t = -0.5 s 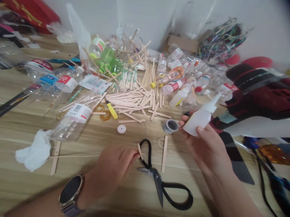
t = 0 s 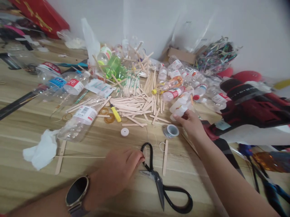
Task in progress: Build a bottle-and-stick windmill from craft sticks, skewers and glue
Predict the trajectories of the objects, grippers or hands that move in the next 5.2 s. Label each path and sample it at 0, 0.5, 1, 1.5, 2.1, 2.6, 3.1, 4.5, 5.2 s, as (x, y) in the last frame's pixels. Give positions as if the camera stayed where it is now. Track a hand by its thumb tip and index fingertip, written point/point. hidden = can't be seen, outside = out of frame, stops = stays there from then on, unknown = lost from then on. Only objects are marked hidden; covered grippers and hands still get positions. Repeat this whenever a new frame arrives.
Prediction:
flat wooden craft stick: (145, 154) (146, 155) (151, 154) (154, 151) (150, 160) (149, 176) (154, 173) (153, 176) (154, 179)
flat wooden craft stick: (165, 157) (165, 157) (165, 157) (180, 154) (171, 150) (156, 160) (158, 160) (152, 162) (152, 166)
long thin bamboo skewer: (96, 157) (95, 157) (101, 160) (95, 152) (152, 158) (152, 170) (110, 212) hidden hidden
crumpled white tissue: (42, 151) (42, 151) (42, 151) (32, 148) (59, 129) stops
left hand: (142, 158)/(141, 162) (141, 156)/(140, 163) (147, 159)/(145, 161) (148, 147)/(144, 154) (139, 157)/(142, 162) (150, 168)/(144, 185) (157, 164)/(152, 178) (154, 165)/(151, 176) (159, 168)/(153, 183)
right hand: (173, 115)/(175, 111) (177, 117)/(179, 110) (170, 150)/(162, 152) (179, 152)/(175, 154) (173, 154)/(171, 162) (161, 163)/(161, 174) (166, 162)/(166, 174) (158, 161)/(158, 175) (158, 167)/(160, 188)

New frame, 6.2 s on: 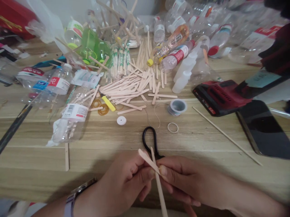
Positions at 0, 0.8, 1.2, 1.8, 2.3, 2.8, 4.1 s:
flat wooden craft stick: (158, 178) (155, 170) (151, 165) (151, 168) (151, 168) (158, 171) (157, 174)
flat wooden craft stick: (153, 166) (150, 157) (154, 162) (154, 164) (155, 164) (156, 160) (158, 169)
left hand: (160, 166)/(156, 184) (159, 163)/(159, 178) (155, 161)/(151, 176) (160, 163)/(150, 180) (160, 163)/(151, 178) (158, 163)/(156, 180) (158, 173)/(154, 188)
right hand: (155, 168)/(167, 189) (154, 160)/(164, 178) (151, 160)/(161, 187) (147, 163)/(159, 187) (149, 161)/(158, 190) (153, 165)/(167, 183) (154, 165)/(154, 174)

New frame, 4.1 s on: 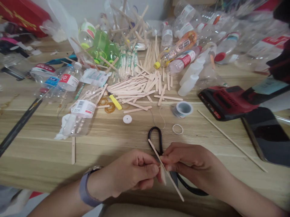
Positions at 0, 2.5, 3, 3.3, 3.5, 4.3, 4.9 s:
black-handled scissors: (171, 170) (176, 178) (178, 181) (179, 178) (180, 174) (183, 158) (175, 164)
flat wooden craft stick: (163, 172) (120, 129) (120, 130) (123, 130) (136, 139) (156, 167) (160, 179)
flat wooden craft stick: (164, 167) (129, 131) (132, 133) (133, 133) (133, 136) (151, 154) (156, 174)
long thin bamboo skewer: hidden (94, 191) (93, 192) (93, 191) (96, 194) (110, 204) (102, 207)
left hand: (164, 170)/(160, 185) (125, 135)/(123, 152) (126, 135)/(123, 152) (127, 136)/(127, 151) (132, 141)/(133, 151) (156, 158)/(152, 177) (167, 177)/(151, 186)
right hand: (161, 162)/(160, 172) (175, 166)/(168, 160) (190, 171)/(189, 179) unknown

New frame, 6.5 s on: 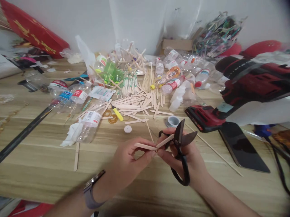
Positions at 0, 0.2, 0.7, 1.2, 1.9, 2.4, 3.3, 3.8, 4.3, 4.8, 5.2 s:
black-handled scissors: (179, 145) (178, 148) (176, 148) (177, 148) (181, 151) (236, 129) (189, 129) (175, 148) (172, 150) (173, 152) (173, 155)
flat wooden craft stick: (163, 143) (164, 144) (162, 145) (163, 146) (165, 149) (207, 145) (185, 156) (163, 139) (162, 136) stops
flat wooden craft stick: (150, 148) (150, 150) (150, 151) (150, 152) (152, 155) (217, 146) (191, 150) (159, 129) (158, 128) (160, 129) (160, 130)
long thin bamboo skewer: (149, 128) (149, 129) (148, 130) (148, 130) (149, 131) (174, 124) (128, 156) (116, 150) (116, 150) (113, 154) (112, 156)
left hand: (154, 150)/(156, 147) (154, 153)/(157, 156) (151, 154)/(151, 167) (152, 154)/(150, 167) (154, 156)/(155, 167) (145, 149)/(154, 145) (153, 156)/(157, 150) (138, 142)/(143, 140) (139, 141)/(143, 138) (142, 143)/(145, 140) (142, 143)/(145, 139)
right hand: (157, 150)/(163, 133) (158, 152)/(163, 136) (157, 152)/(161, 141) (157, 151)/(161, 146) (160, 152)/(165, 147) (208, 145)/(209, 123) (181, 137)/(169, 126) (164, 147)/(162, 144) (161, 146)/(164, 142) (161, 146)/(165, 146) (160, 148)/(163, 147)

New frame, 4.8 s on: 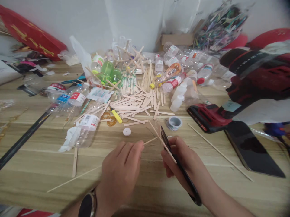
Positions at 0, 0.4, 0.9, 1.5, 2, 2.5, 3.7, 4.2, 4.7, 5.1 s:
black-handled scissors: (174, 157) (173, 160) (173, 161) (172, 161) (172, 160) (172, 157) (175, 144) (168, 143) stops
flat wooden craft stick: (161, 140) (161, 140) (161, 140) (161, 141) (160, 140) (161, 140) (151, 131) (151, 131) (161, 141) (157, 160)
flat wooden craft stick: (159, 133) (159, 134) (160, 133) (161, 135) (160, 135) (159, 134) (150, 128) (150, 128) (159, 137) (151, 155)
long thin bamboo skewer: (109, 162) (107, 164) (106, 164) (106, 165) (105, 166) (107, 165) (104, 157) (107, 154) (114, 157) (112, 164)
left hand: (140, 149)/(143, 145) (140, 149)/(143, 144) (140, 150)/(144, 145) (141, 151)/(144, 145) (140, 150)/(144, 147) (140, 150)/(144, 147) (132, 141)/(134, 140) (132, 140)/(135, 140) (141, 147)/(144, 145) (157, 160)/(149, 162)
right hand: (161, 151)/(165, 150) (160, 152)/(163, 152) (163, 153)/(163, 150) (162, 150)/(159, 147) (160, 149)/(163, 132) (161, 150)/(163, 131) (163, 147)/(165, 135) (175, 148)/(168, 136) (165, 146)/(159, 147) (161, 154)/(160, 158)

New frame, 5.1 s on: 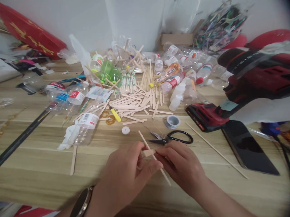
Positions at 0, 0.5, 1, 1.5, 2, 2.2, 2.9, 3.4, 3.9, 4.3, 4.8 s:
flat wooden craft stick: (154, 157) (153, 158) (156, 161) (154, 162) (143, 148) (143, 146) (158, 160) (158, 160) (158, 162) (157, 161) (158, 159)
flat wooden craft stick: (149, 153) (152, 163) (156, 167) (155, 172) (144, 165) (143, 164) (155, 150) (159, 153) (160, 154) (160, 154) (159, 150)
long thin bamboo skewer: (110, 162) (107, 173) (110, 171) hidden hidden hidden (109, 155) (106, 155) (104, 157) (100, 159) (107, 154)
left hand: (155, 157)/(146, 159) (153, 156)/(148, 173) (154, 161)/(153, 175) (153, 164)/(153, 177) (143, 156)/(141, 170) (141, 155)/(140, 168) (149, 157)/(154, 163) (144, 158)/(154, 160) (145, 159)/(154, 161) (145, 160)/(153, 163) (144, 156)/(154, 156)
right hand: (158, 151)/(157, 156) (160, 152)/(156, 156) (162, 152)/(160, 160) (164, 151)/(162, 159) (194, 127)/(195, 129) (196, 127)/(197, 127) (167, 149)/(163, 152) (163, 153)/(161, 160) (161, 154)/(160, 163) (162, 153)/(161, 164) (163, 152)/(161, 160)

